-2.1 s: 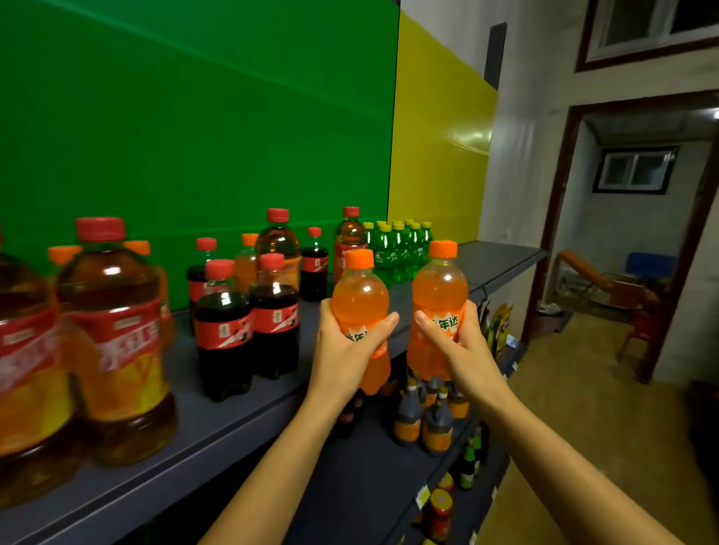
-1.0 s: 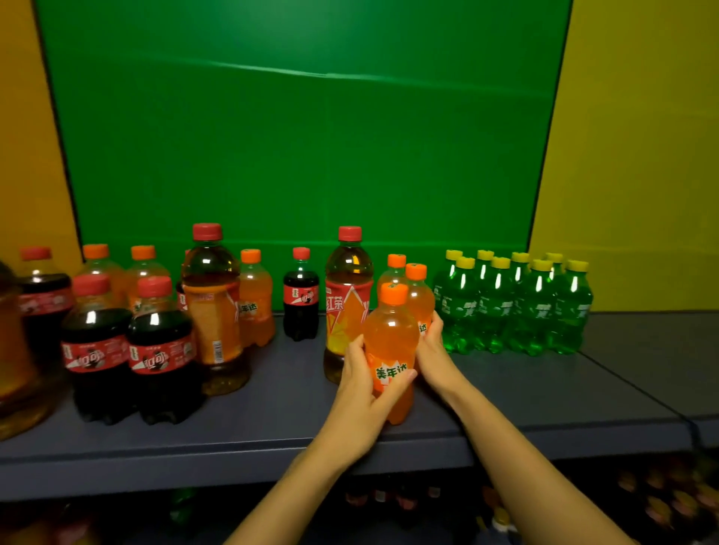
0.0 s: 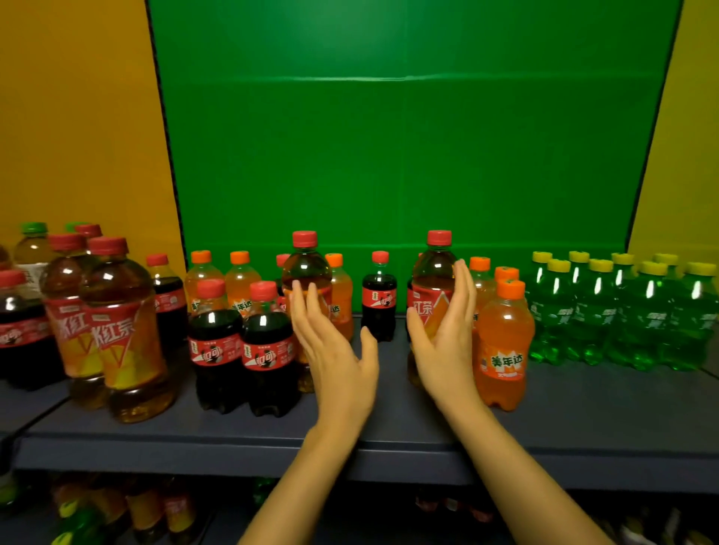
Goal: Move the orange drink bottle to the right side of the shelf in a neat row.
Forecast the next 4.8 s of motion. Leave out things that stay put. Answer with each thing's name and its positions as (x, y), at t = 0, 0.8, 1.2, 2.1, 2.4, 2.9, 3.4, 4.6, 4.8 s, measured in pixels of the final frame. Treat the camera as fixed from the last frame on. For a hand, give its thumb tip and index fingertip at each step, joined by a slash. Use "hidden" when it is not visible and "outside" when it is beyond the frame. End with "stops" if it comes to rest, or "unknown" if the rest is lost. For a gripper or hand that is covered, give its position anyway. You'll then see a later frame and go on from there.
red-capped iced black tea bottle: (306, 294) (326, 307) (344, 317) outside outside outside outside outside outside
red-capped iced black tea bottle: (434, 306) (435, 309) (428, 320) (171, 383) outside outside outside outside outside
left hand: (360, 322)/(307, 282) (362, 313)/(304, 291) (376, 327)/(336, 306) (10, 425)/outside outside outside outside outside outside
right hand: (411, 306)/(455, 259) (406, 327)/(455, 294) (393, 332)/(432, 304) (91, 423)/(150, 354) outside outside outside outside outside

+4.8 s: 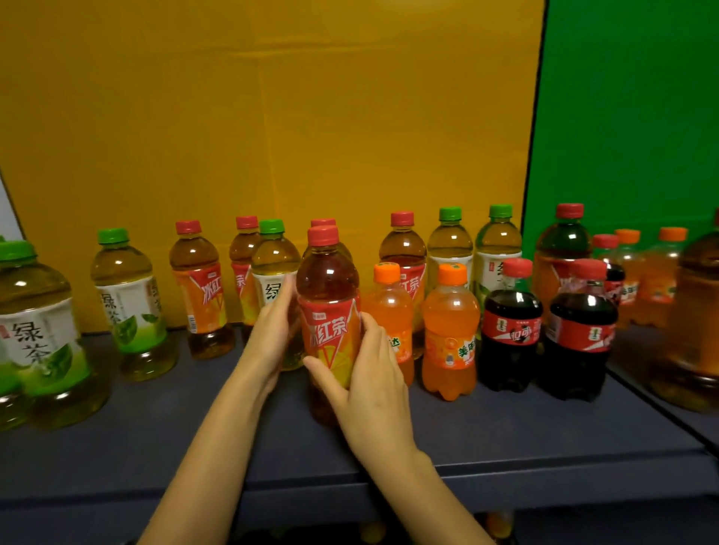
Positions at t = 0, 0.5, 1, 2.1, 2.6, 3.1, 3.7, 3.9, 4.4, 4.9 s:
small orange soda bottle: (389, 323) (389, 323) (391, 323) (601, 348) outside outside outside outside outside outside
small orange soda bottle: (451, 331) (451, 331) (449, 331) outside outside outside outside outside outside outside
left hand: (295, 271)/(320, 271) (426, 349)/(408, 303) (424, 317)/(358, 281) (695, 343)/(605, 306) outside outside outside outside outside outside
right hand: (304, 355)/(356, 296) (449, 318)/(480, 274) (415, 347)/(457, 295) (714, 374)/outside outside outside outside outside outside outside

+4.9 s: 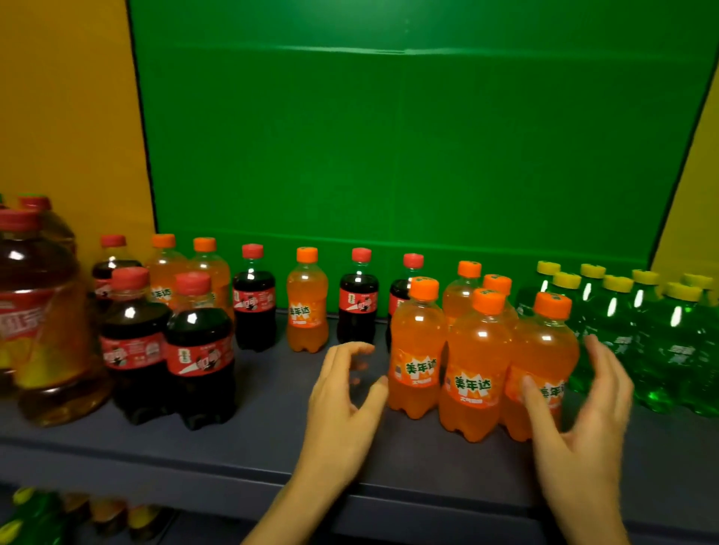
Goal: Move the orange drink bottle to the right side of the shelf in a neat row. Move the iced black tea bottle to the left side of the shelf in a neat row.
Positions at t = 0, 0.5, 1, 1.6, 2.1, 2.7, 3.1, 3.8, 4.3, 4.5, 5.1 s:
red-capped iced black tea bottle: (13, 303) (13, 303) (0, 305) outside outside outside outside outside stops
red-capped iced black tea bottle: (43, 318) (43, 318) (40, 316) (77, 329) (30, 296) (38, 288) (41, 279) (39, 275) stops
small cola bottle: outside outside outside outside outside outside outside outside outside outside (9, 305)
left hand: (389, 373)/(383, 347) (21, 335)/(30, 319) (3, 301)/outside outside outside outside outside outside outside outside outside
right hand: (528, 379)/(584, 326) (229, 321)/(245, 280) outside/(38, 226) outside/(66, 290) outside/(20, 267) outside/(33, 258) outside/(1, 261) outside outside outside outside

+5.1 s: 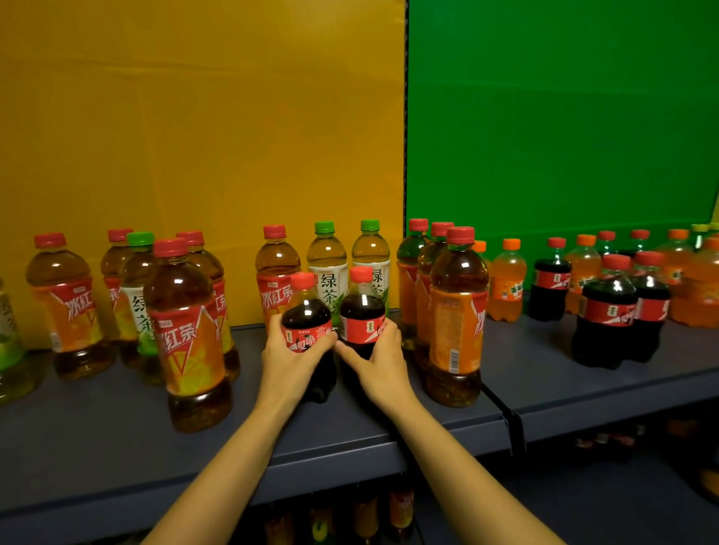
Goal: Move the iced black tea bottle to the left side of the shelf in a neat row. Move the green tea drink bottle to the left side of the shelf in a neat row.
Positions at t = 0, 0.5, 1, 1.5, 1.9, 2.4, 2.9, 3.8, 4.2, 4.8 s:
small cola bottle: (307, 336) (401, 334) (555, 326) (522, 317) (509, 310) (547, 308) hidden hidden hidden hidden
small cola bottle: (362, 327) (466, 359) (584, 326) (535, 320) (522, 311) (510, 312) stops
green tea bottle: (327, 278) (327, 278) (327, 278) (327, 278) (327, 278) (327, 278) (327, 278) (328, 285) (332, 286) (331, 297)
green tea bottle: (371, 267) (371, 267) (371, 267) (371, 267) (371, 267) (371, 267) (371, 267) (370, 282) (372, 281) (375, 292)
left hand: (334, 334)/(309, 307) (439, 340)/(406, 291) (590, 326)/(552, 296) (545, 316)/(504, 296) (528, 315)/(488, 291) (533, 350)/(528, 339) (280, 402)/(294, 407) (340, 297)/(314, 264) (352, 302)/(301, 270) (353, 316)/(320, 296)
right hand: (334, 343)/(369, 315) (463, 397)/(467, 345) (590, 338)/(590, 307) (539, 336)/(563, 297) (531, 330)/(551, 295) (561, 349)/(570, 306) (413, 376)/(413, 355) (358, 269)/(385, 241) (348, 285)/(388, 256) (347, 305)/(380, 293)

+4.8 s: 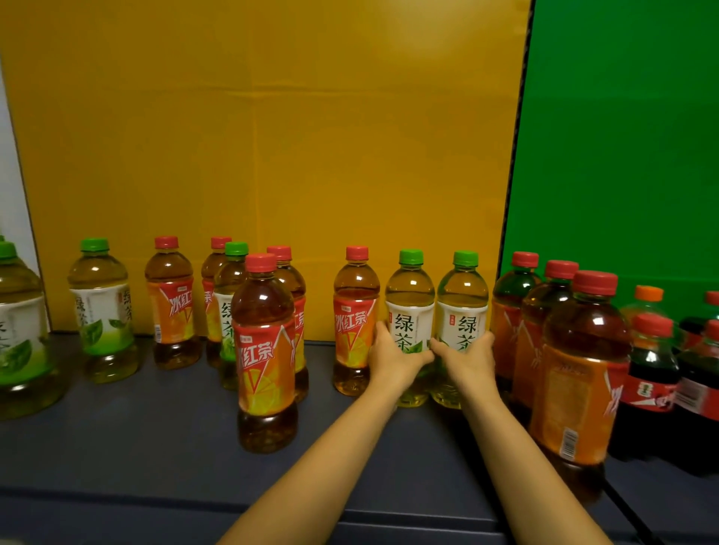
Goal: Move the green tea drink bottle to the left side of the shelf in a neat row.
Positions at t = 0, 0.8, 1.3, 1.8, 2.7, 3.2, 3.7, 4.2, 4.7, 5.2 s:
green tea bottle: (410, 328) (271, 359) outside outside (32, 349) stops
green tea bottle: (461, 329) (363, 336) (91, 337) (76, 344) (68, 330) stops
red-capped iced black tea bottle: (172, 302) (172, 302) (172, 302) (172, 302) (172, 302) (172, 302) (167, 296) (152, 298) (134, 281) (140, 251)
red-capped iced black tea bottle: (215, 298) (215, 298) (215, 298) (215, 298) (215, 298) (215, 298) (215, 298) (204, 297) (185, 278) (184, 251)
left hand: (435, 355)/(400, 326) (300, 385)/(273, 320) outside outside (110, 332)/(120, 295) (162, 281)/(155, 269) (177, 306)/(164, 305) (168, 286)/(153, 290) (158, 272)/(135, 270) (164, 252)/(136, 254)
right hand: (428, 340)/(467, 331) (324, 370)/(357, 319) (14, 360)/(105, 319) (21, 365)/(103, 319) (160, 275)/(190, 246) (194, 271)/(226, 231) (193, 274)/(223, 237) (181, 274)/(228, 251) (159, 250)/(207, 222) (152, 220)/(205, 190)

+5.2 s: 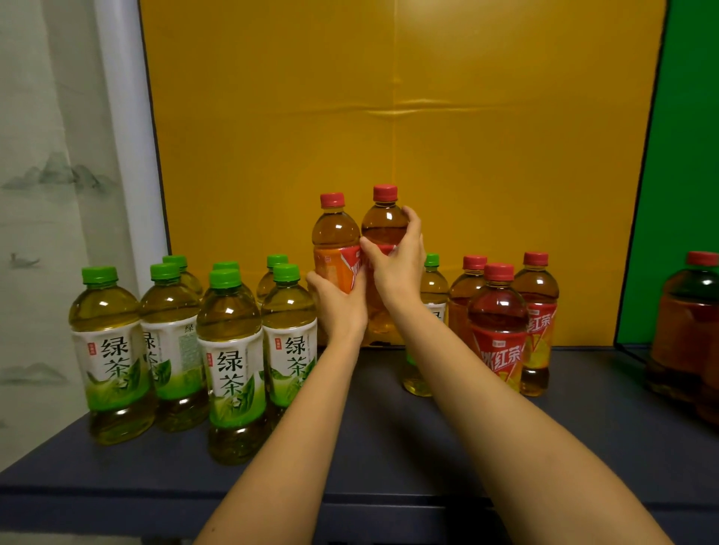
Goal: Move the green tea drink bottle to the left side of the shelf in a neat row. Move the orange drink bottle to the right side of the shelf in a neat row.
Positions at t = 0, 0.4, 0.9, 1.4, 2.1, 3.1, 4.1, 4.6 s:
red-capped iced black tea bottle: (337, 265) (341, 243) (344, 176) (546, 127) (631, 332) (583, 339) stops
red-capped iced black tea bottle: (385, 264) (389, 238) (407, 175) (660, 123) (718, 335) (677, 329) stops
left hand: (362, 265)/(325, 269) (364, 243)/(323, 243) (373, 175)/(326, 183) (635, 104)/(540, 118) (675, 329)/(609, 305) outside outside outside
right hand: (363, 236)/(404, 206) (367, 212)/(414, 186) (375, 140)/(434, 112) (624, 55)/(666, 31) (689, 296)/outside outside outside outside

